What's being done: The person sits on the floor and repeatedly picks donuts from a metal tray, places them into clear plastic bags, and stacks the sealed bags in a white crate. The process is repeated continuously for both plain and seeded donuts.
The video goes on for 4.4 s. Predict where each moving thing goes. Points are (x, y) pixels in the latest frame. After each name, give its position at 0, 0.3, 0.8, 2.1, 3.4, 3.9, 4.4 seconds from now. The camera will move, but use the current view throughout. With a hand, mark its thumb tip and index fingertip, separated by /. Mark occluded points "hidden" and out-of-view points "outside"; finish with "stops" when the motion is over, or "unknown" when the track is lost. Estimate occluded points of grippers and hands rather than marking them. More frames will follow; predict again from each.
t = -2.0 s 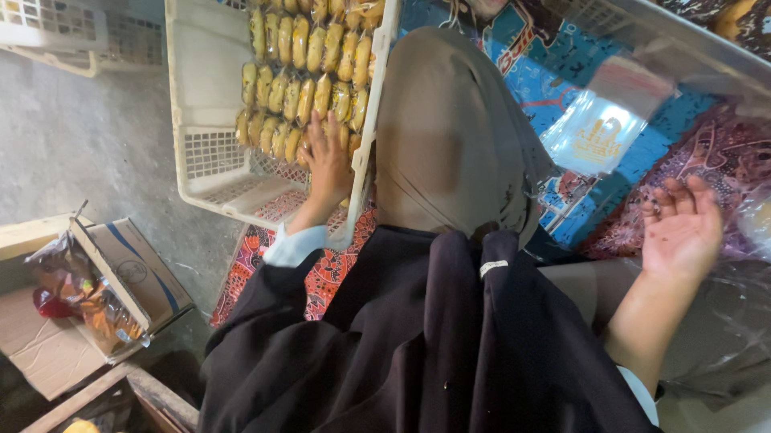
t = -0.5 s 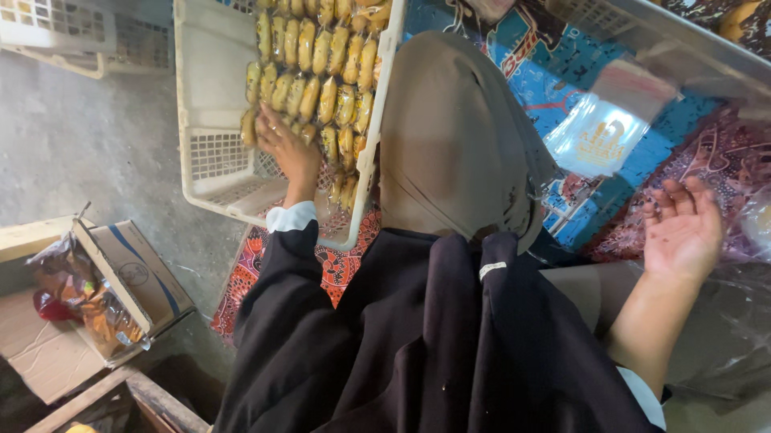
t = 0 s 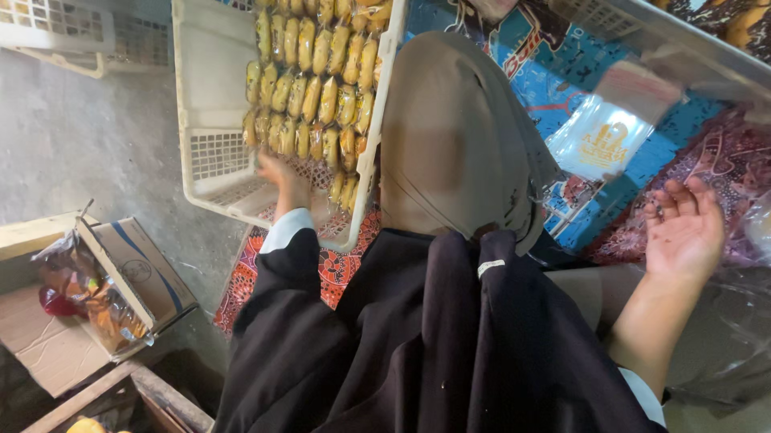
chocolate sprinkle donut: hidden hidden hidden outside outside (664, 206) (640, 246)
clear plastic bag with yellow logo: hidden hidden hidden (591, 158) (647, 137) (649, 161) (632, 235)
left hand: (260, 145)/(258, 144) (259, 133)/(278, 129) (220, 124)/(233, 138) (612, 113)/(600, 94) (676, 78)/(720, 93) (702, 190)/(715, 165) (683, 209)/(700, 213)
right hand: (711, 201)/(693, 194) (711, 200)/(694, 194) (716, 204)/(699, 192) (622, 149)/(630, 135) outside (711, 247)/(740, 199) outside

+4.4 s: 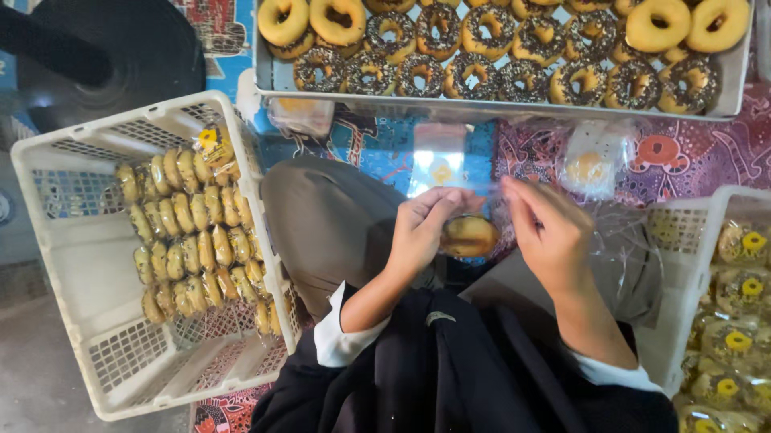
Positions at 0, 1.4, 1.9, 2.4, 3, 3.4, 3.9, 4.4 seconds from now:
chocolate sprinkle donut: (469, 236) (394, 224) (501, 159) stops
clear plastic bag with yellow logo: (467, 229) (394, 225) (501, 159) stops
chocolate sprinkle donut: (337, 18) (337, 18) (337, 18) (337, 18) (420, 129) (447, 183) (457, 176) hidden
clear plastic bag with yellow logo: hidden (431, 168) (441, 168) (349, 155) (340, 136) (431, 152) (459, 177) (485, 246)
left hand: (458, 201)/(472, 198) (372, 249)/(367, 230) (427, 184)/(417, 129) (331, 154)/(360, 148) (291, 111)/(324, 92) (433, 149)/(431, 117) (459, 179)/(463, 164) (478, 232)/(484, 233)
right hand: (513, 191)/(510, 175) (410, 222)/(410, 205) (422, 152)/(424, 141) (366, 199)/(351, 183) (452, 115)/(429, 109) (471, 181)/(451, 166) (486, 219)/(537, 154) (510, 239)/(500, 218)

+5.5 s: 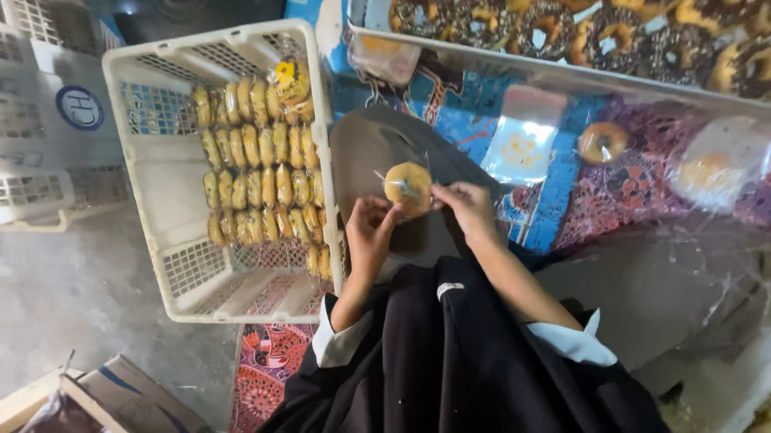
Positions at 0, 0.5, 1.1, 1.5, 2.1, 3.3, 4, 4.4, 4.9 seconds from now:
chocolate sprinkle donut: (602, 142) hidden hidden hidden hidden hidden hidden hidden (570, 175)
clear plastic bag with yellow logo: (602, 142) hidden hidden hidden hidden hidden hidden hidden (570, 175)
chocolate sprinkle donut: (407, 188) (603, 141) (611, 150) (611, 150) (611, 150) (611, 150) (611, 150) (611, 150) (586, 173)
clear plastic bag with yellow logo: (407, 188) (604, 141) (611, 150) (611, 150) (611, 150) (611, 150) (611, 150) (611, 150) (586, 173)
chocolate sprinkle donut: outside outside outside outside (483, 175) (565, 283) (460, 177) (564, 180) (584, 169)
clear plastic bag with yellow logo: (523, 142) (523, 142) (513, 154) (352, 127) (458, 108) (576, 286) (463, 178) (568, 180) (589, 169)
left hand: (398, 209)/(390, 209) (508, 162)/(504, 111) (496, 141)/(466, 104) (316, 101)/(343, 90) (473, 125)/(465, 82) (565, 280)/(578, 279) (440, 208)/(437, 206) (536, 195)/(535, 176) (605, 191)/(563, 148)
right hand: (433, 198)/(434, 201) (606, 132)/(633, 118) (521, 174)/(504, 136) outside (511, 173)/(493, 156) (668, 250)/(667, 231) (492, 201)/(486, 197) (573, 188)/(583, 171) (610, 193)/(617, 166)

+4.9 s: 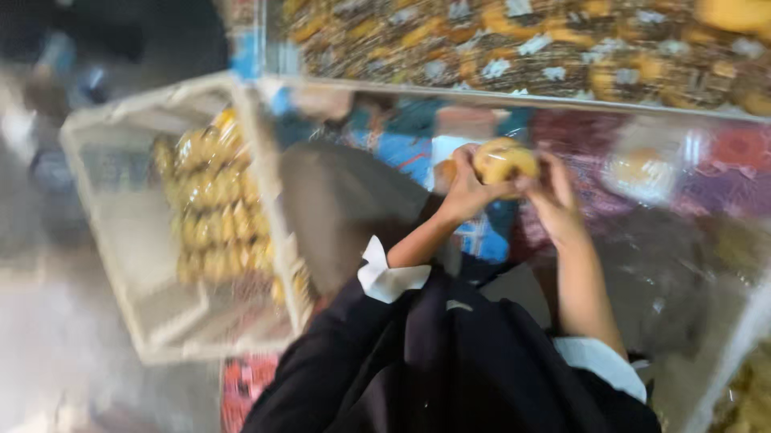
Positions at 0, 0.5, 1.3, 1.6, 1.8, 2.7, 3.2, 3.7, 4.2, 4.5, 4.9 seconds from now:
chocolate sprinkle donut: (504, 168) (199, 301) (257, 283) hidden hidden hidden hidden hidden hidden hidden hidden
clear plastic bag with yellow logo: (504, 168) (199, 301) (257, 283) hidden hidden hidden hidden hidden hidden hidden hidden
chocolate sprinkle donut: (504, 165) (195, 301) (244, 285) hidden hidden hidden hidden hidden hidden hidden hidden
clear plastic bag with yellow logo: (504, 165) (195, 301) (244, 285) hidden hidden hidden hidden hidden hidden hidden hidden
chocolate sprinkle donut: (504, 161) (197, 297) (240, 284) hidden hidden hidden hidden hidden hidden hidden hidden
clear plastic bag with yellow logo: (504, 161) (194, 299) (237, 285) hidden hidden hidden hidden hidden hidden hidden hidden
chocolate sprinkle donut: outside outside outside outside outside outside (674, 83) (495, 180) (502, 202) (501, 222) (501, 251)
clear plastic bag with yellow logo: hidden (449, 161) (449, 161) (449, 161) (449, 161) (467, 135) (471, 127) (485, 149) (496, 200) (504, 229) (497, 247)
left hand: (521, 181)/(482, 143) (218, 303)/(148, 273) (267, 286)/(207, 271) (270, 267)/(241, 249) (341, 222)/(349, 212) (433, 119)/(465, 118) (442, 91)/(480, 84) (492, 148)/(499, 129) (496, 204)/(497, 160) (492, 215)/(498, 223) (465, 236)/(500, 224)
right hand: (528, 182)/(535, 156) (551, 180)/(546, 161) (574, 165)/(561, 156) (588, 168)/(575, 159) (539, 155)/(539, 141) (514, 177)/(502, 165) (712, 83)/(677, 59) (529, 188)/(513, 164) (530, 178)/(527, 165) (533, 216)/(531, 200) (476, 276)/(476, 266)

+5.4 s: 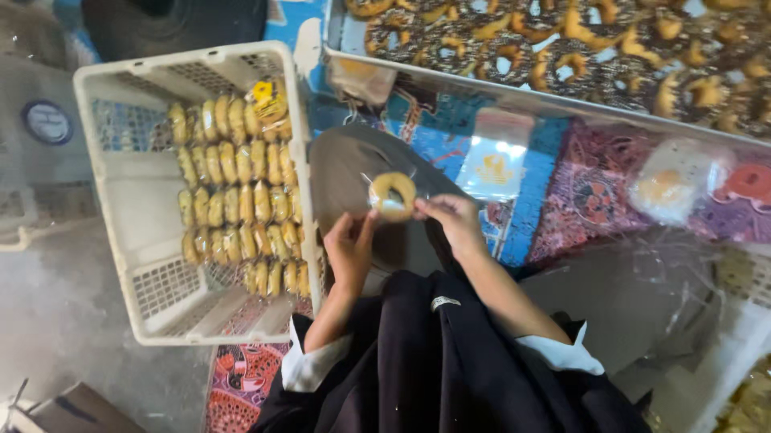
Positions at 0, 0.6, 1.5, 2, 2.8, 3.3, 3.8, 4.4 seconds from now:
chocolate sprinkle donut: (393, 196) (555, 148) stops
clear plastic bag with yellow logo: (393, 196) (555, 148) stops
chocolate sprinkle donut: outside outside outside (591, 201) (537, 219) (529, 281) (466, 255) (472, 181)
clear plastic bag with yellow logo: (495, 162) (495, 162) (501, 150) (530, 143) (536, 217) (529, 278) (467, 249) (472, 181)
left hand: (375, 210)/(371, 212) (470, 178)/(466, 117) (467, 129)/(494, 131) (491, 105)/(527, 104) (529, 200)/(534, 187) (542, 293)/(555, 283) (446, 223)/(449, 221) (433, 235)/(422, 200)
right hand: (422, 200)/(422, 205) (549, 134)/(556, 122) outside (649, 204)/(621, 169) (577, 210)/(575, 207) (624, 250)/(625, 215) (504, 215)/(485, 218) (487, 194)/(497, 180)

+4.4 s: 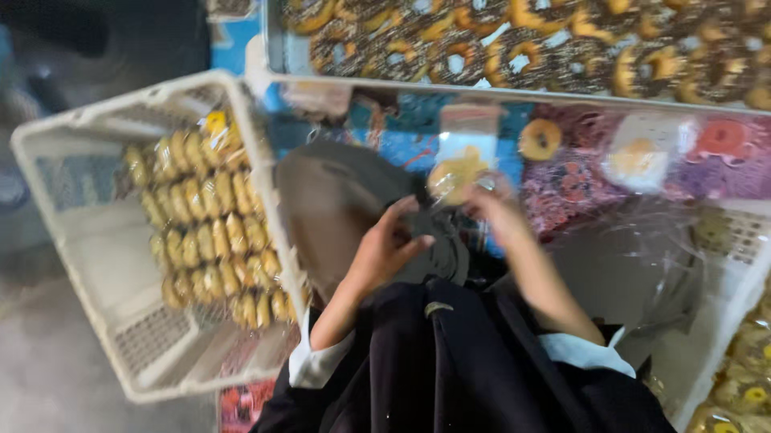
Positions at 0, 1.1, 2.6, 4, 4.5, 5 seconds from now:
chocolate sprinkle donut: (540, 140) hidden hidden hidden hidden (532, 162)
clear plastic bag with yellow logo: (540, 140) hidden hidden hidden hidden (532, 162)
chocolate sprinkle donut: (455, 180) (547, 144) (547, 144) (547, 144) (547, 144) (539, 160)
clear plastic bag with yellow logo: (455, 180) (547, 144) (547, 144) (547, 144) (547, 144) (539, 160)
chocolate sprinkle donut: hidden hidden (507, 250) (377, 206) (506, 177) (539, 156)
clear plastic bag with yellow logo: (467, 144) (367, 146) (507, 242) (376, 207) (507, 177) (540, 157)
left hand: (419, 240)/(405, 205) (349, 131)/(378, 121) (500, 211)/(515, 205) (360, 241)/(355, 238) (483, 195)/(478, 178) (547, 164)/(503, 128)
right hand: (470, 193)/(479, 177) (485, 22)/outside (547, 221)/(546, 207) (414, 215)/(411, 210) (520, 184)/(521, 176) (584, 176)/(577, 156)

